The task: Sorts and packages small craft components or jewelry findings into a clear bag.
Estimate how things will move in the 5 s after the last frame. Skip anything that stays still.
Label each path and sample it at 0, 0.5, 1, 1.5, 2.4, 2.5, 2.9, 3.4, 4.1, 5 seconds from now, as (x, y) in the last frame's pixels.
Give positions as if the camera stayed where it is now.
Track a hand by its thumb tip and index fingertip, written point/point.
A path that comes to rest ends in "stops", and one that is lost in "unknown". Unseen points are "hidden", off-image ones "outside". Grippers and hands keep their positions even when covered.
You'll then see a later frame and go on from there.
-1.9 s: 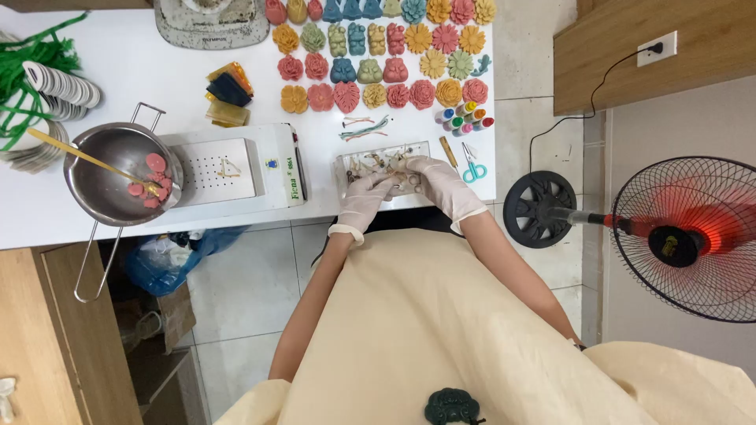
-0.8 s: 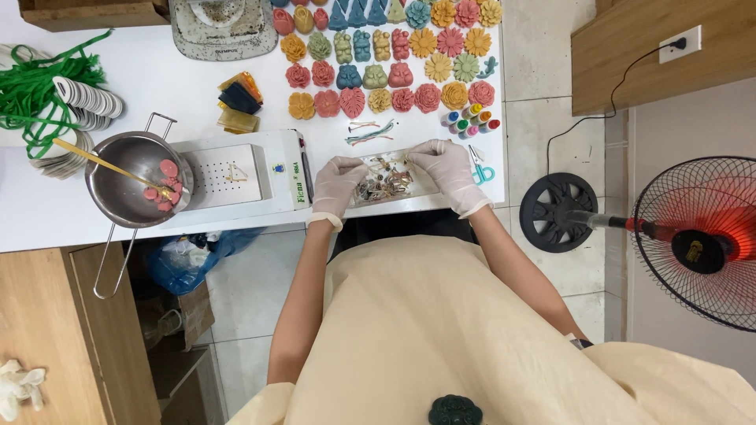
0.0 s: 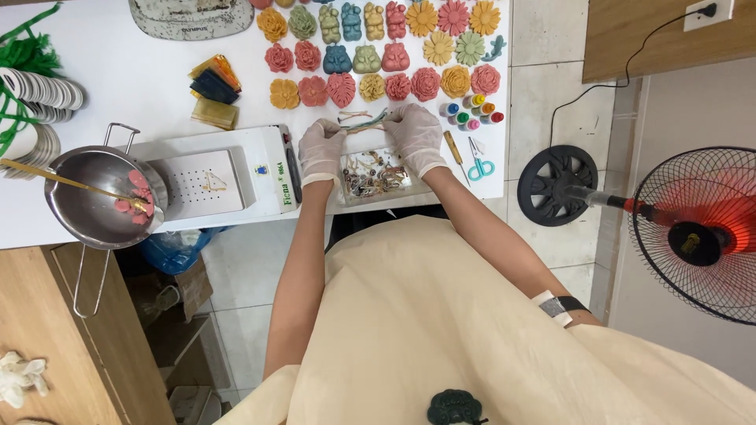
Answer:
thin pale wick with metal tab: hidden hidden hidden hidden hidden hidden hidden (400, 173) (375, 156) (358, 112)
left hand: (344, 131)/(338, 132) (344, 134)/(336, 129) (345, 137)/(324, 117) (347, 140)/(333, 123) (348, 175)/(347, 166) (359, 175)/(362, 165) (403, 177)/(402, 169) (386, 187)/(386, 179) (361, 161)/(357, 149) (341, 161)/(335, 147)
right hand: (385, 123)/(392, 123) (388, 123)/(397, 121) (395, 125)/(400, 110) (395, 118)/(383, 108) (397, 163)/(398, 157) (406, 159)/(407, 154) (414, 160)/(413, 163) (422, 173)/(423, 170) (396, 164)/(397, 156) (372, 114)/(376, 107)

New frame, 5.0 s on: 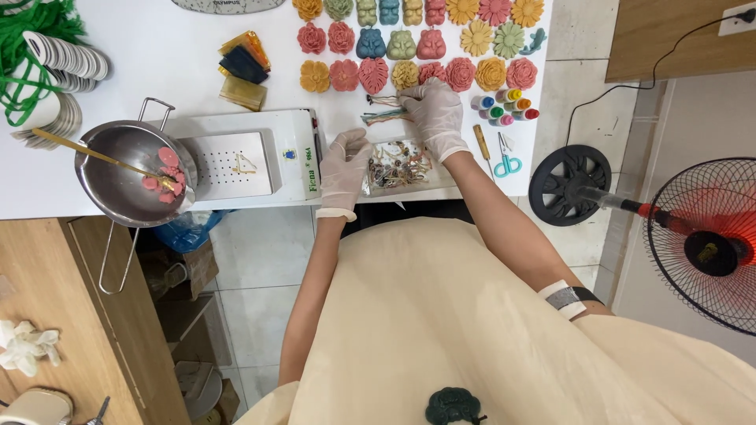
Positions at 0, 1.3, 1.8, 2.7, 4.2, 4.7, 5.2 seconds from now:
thin pale wick with metal tab: hidden hidden hidden (417, 155) (392, 134) (384, 112) (387, 107)
left hand: (369, 148)/(363, 133) (380, 123)/(377, 111) (380, 128)/(377, 115) (360, 187)/(355, 179) (375, 135)/(374, 134) (367, 118)/(363, 117) (377, 120)/(373, 119)
right hand: (402, 100)/(406, 94) (415, 107)/(419, 105) (435, 101)/(437, 96) (418, 164)/(425, 160) (410, 146)/(410, 144) (401, 114)/(405, 111) (401, 113)/(410, 108)

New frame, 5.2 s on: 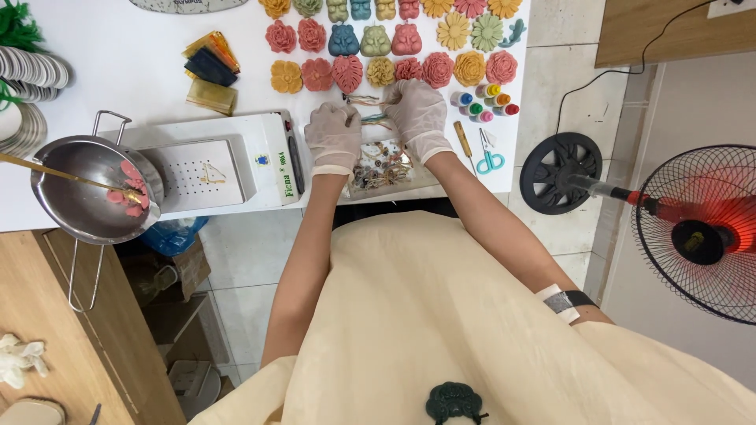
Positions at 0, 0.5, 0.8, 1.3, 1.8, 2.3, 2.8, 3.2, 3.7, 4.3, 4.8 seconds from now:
thin pinkish wick with metal tab: hidden hidden hidden hidden hidden hidden (382, 165) (388, 161) (381, 166) (397, 172) (394, 180)
left hand: (358, 116)/(354, 116) (369, 118)/(364, 115) (367, 117)/(363, 113) (336, 123)/(335, 118) (327, 180)/(335, 172) (351, 180)/(355, 169) (371, 168)/(380, 160) (378, 171)/(382, 161) (380, 179)/(375, 175) (382, 187)/(387, 188) (376, 187)/(379, 189)
right hand: (382, 108)/(391, 103) (383, 107)/(397, 99) (385, 106)/(398, 95) (416, 127)/(424, 121) (358, 173)/(351, 160) (382, 158)/(379, 151) (392, 165)/(384, 158) (402, 157)/(397, 151) (390, 177)/(390, 166) (418, 164)/(405, 160) (412, 183)/(408, 178)

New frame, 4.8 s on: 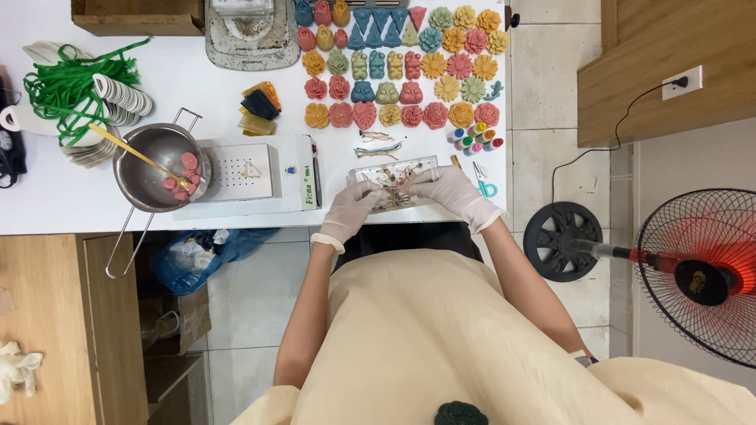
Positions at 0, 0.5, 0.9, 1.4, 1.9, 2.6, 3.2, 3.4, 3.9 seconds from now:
thin pinkish wick with metal tab: (395, 185) (393, 147) (371, 129) stops
left hand: (380, 193)/(382, 197) (372, 194)/(372, 196) (376, 194)/(379, 193) (376, 194)/(378, 191) (367, 187)/(371, 189) (499, 237)/(493, 233) (402, 222)/(397, 229) (369, 195)/(374, 198) (383, 173)/(387, 170)
right hand: (410, 188)/(407, 186) (404, 153)/(406, 150) (384, 135)/(386, 130) (385, 133)/(392, 131) (417, 116)/(416, 107) (518, 110)/(482, 85) (385, 183)/(386, 177) (402, 170)/(399, 169) (407, 180)/(403, 174)

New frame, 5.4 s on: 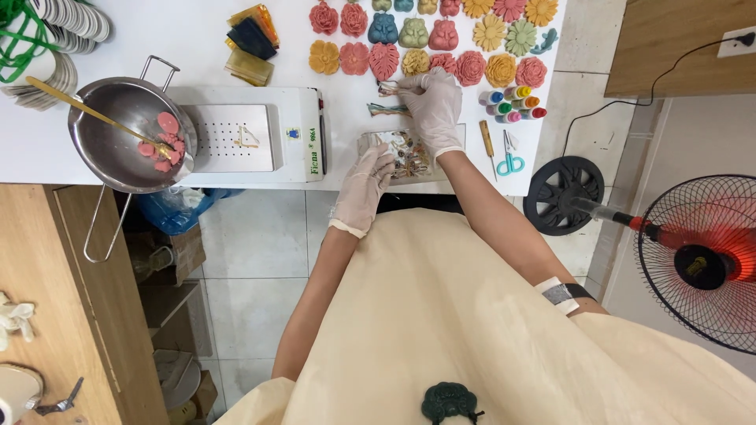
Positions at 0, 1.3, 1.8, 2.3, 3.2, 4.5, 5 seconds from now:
short beige wick: hidden hidden hidden hidden (381, 169) (367, 194) (240, 159)
left hand: (371, 152)/(385, 147) (328, 162)/(341, 152) (366, 170)/(345, 160) (370, 174)/(350, 146) (372, 165)/(375, 158) (355, 209)/(358, 203) unknown
right hand: (401, 94)/(403, 84) (389, 155)/(389, 148) (371, 176)/(375, 157) (419, 159)/(421, 150) (389, 174)/(379, 161) (373, 194)/(371, 192) (243, 160)/(243, 155)

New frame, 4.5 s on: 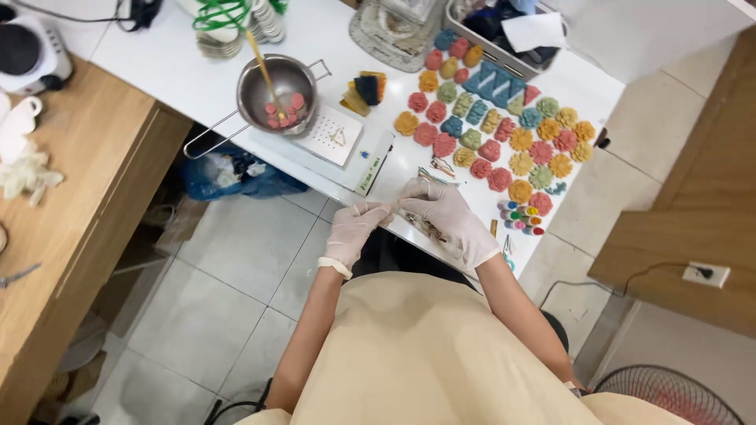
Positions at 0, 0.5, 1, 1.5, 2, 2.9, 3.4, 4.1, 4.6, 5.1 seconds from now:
short beige wick: (395, 208) (318, 143) (320, 146) (313, 138) (303, 142) (310, 143) (316, 138) (333, 131) stops
right hand: (403, 203)/(401, 204) (324, 142)/(323, 140) (323, 142)/(327, 139) (316, 127)/(322, 127) (306, 136)/(300, 138) (332, 127)/(321, 127) (336, 125)/(323, 125) (422, 207)/(420, 199) (408, 203)/(415, 198) (408, 202)/(410, 199)

